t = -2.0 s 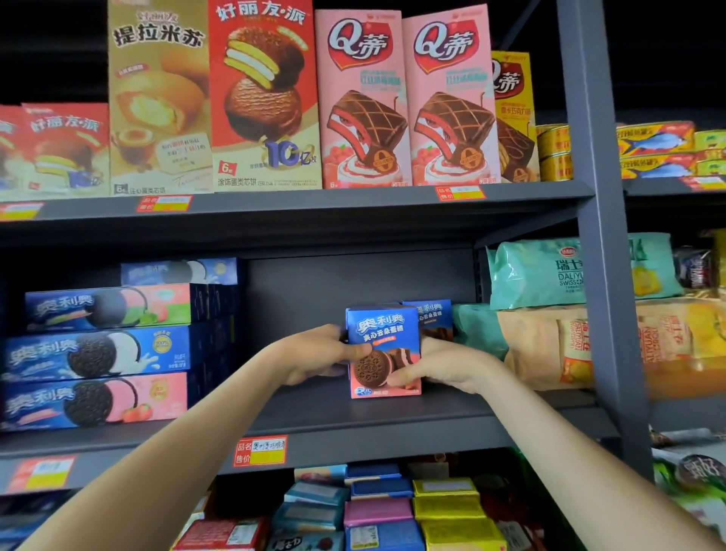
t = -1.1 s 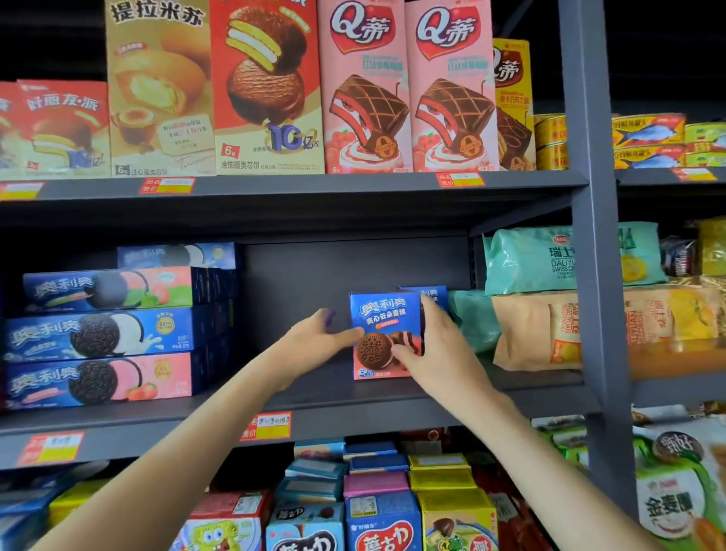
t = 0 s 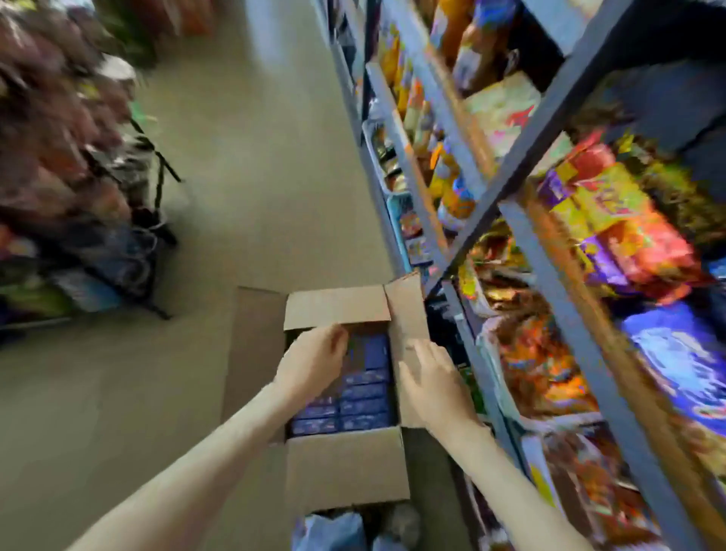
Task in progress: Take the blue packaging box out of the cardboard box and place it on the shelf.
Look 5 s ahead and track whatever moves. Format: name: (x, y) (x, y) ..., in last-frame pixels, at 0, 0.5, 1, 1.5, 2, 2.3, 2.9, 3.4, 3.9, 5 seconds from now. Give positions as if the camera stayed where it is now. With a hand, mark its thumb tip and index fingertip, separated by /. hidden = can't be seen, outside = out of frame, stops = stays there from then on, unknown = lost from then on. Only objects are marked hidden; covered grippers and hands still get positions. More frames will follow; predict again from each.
blue chocolate Oreo cake box: (375, 351) (370, 349) (362, 356) (401, 357) hidden hidden hidden hidden hidden hidden
left hand: (342, 335)/(345, 336) (325, 377)/(326, 372) (335, 379)/(336, 373) (393, 375)/(379, 324) unknown
right hand: (404, 356)/(405, 346) (358, 361)/(384, 349) (356, 363)/(380, 343) (400, 362)/(423, 315) unknown

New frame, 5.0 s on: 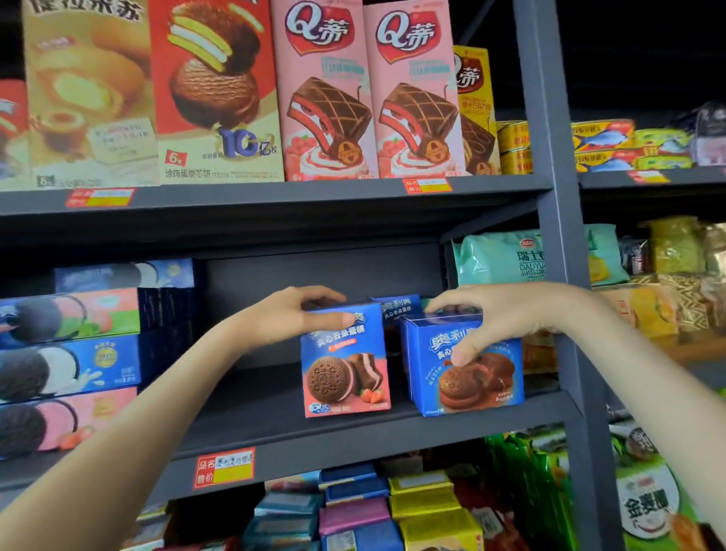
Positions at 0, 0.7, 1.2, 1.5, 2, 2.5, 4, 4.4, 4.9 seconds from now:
blue and pink strawberry Oreo cake box: (345, 360) (356, 354) (356, 359) (336, 360) (340, 365) (340, 365) (339, 355) (358, 350) (350, 351)
blue chocolate Oreo cake box: (465, 364) (471, 351) (465, 354) (449, 334) (412, 256) (423, 304) (458, 346) (434, 332) (412, 332)
left hand: (353, 320)/(351, 304) (369, 316)/(356, 306) (408, 303)/(388, 300) (384, 306)/(373, 309) (375, 251)/(404, 272) (397, 286)/(398, 293) (356, 349)/(338, 293) (368, 345)/(352, 299) (359, 335)/(339, 294)
right hand: (446, 360)/(421, 311) (440, 376)/(410, 310) (437, 377)/(409, 309) (431, 355)/(420, 288) (455, 265)/(423, 243) (466, 301)/(446, 277) (426, 336)/(412, 291) (416, 326)/(403, 284) (408, 320)/(398, 292)

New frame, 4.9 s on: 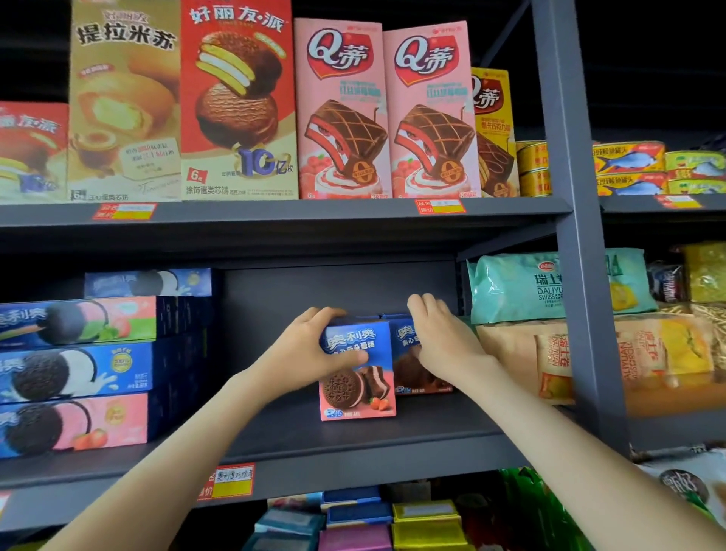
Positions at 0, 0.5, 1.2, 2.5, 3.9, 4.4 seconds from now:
blue and pink strawberry Oreo cake box: (356, 370) (360, 371) (358, 372) (366, 386) (395, 369) (373, 375)
left hand: (367, 353)/(350, 310) (363, 363)/(351, 327) (342, 310)/(354, 341) (342, 305)/(359, 344) (314, 291)/(324, 324) (354, 315)/(361, 365)
right hand: (419, 340)/(410, 310) (425, 363)/(405, 350) (364, 346)/(360, 340) (394, 350)/(387, 329) (366, 355)/(357, 320) (363, 342)/(367, 327)

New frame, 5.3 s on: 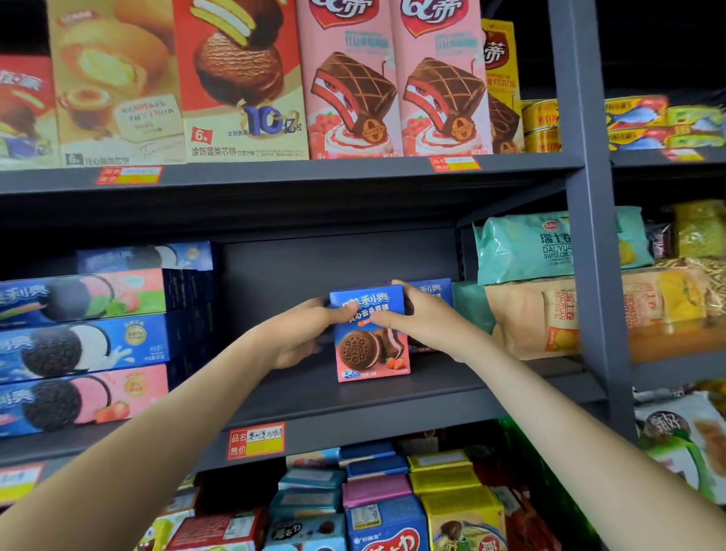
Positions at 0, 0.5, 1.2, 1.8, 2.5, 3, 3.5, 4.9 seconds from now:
left hand: (362, 306)/(363, 311) (349, 345)/(340, 320) outside unknown
right hand: (363, 313)/(388, 279) (395, 347)/(400, 327) outside outside unknown

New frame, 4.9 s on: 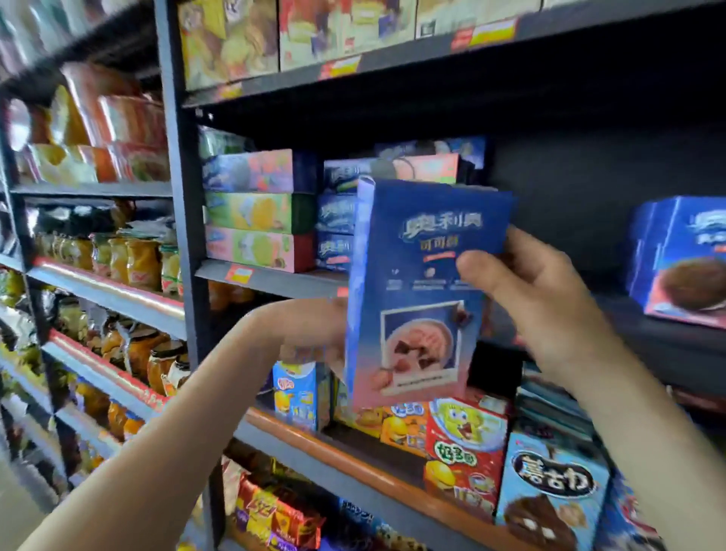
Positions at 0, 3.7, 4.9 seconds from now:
left hand: (381, 350)/(389, 346) (326, 447)/(337, 445) outside
right hand: (435, 280)/(437, 259) (331, 460)/(330, 446) outside

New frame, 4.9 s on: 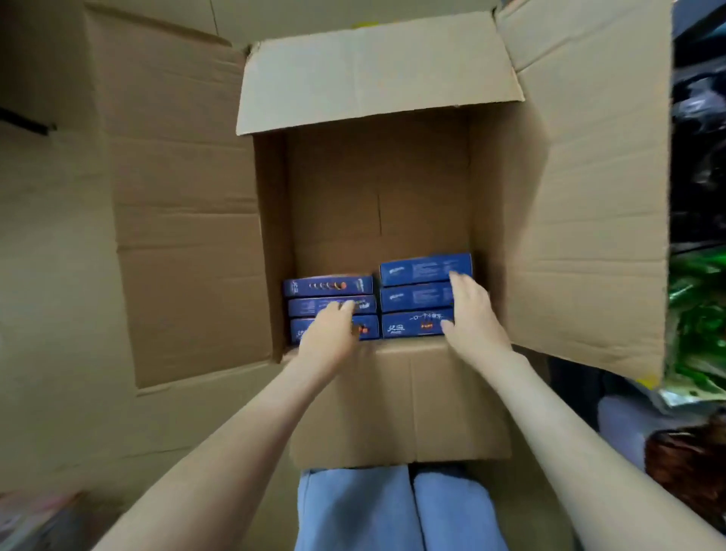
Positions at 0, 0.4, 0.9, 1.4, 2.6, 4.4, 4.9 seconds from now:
slim blue and pink Oreo wafer box: (425, 269) (419, 266) (439, 251) hidden hidden hidden hidden
left hand: (354, 325)/(353, 306) (358, 302)/(371, 263) (386, 269)/(394, 204) unknown
right hand: (446, 316)/(453, 268) (422, 276)/(430, 243) (455, 270)/(474, 246) unknown

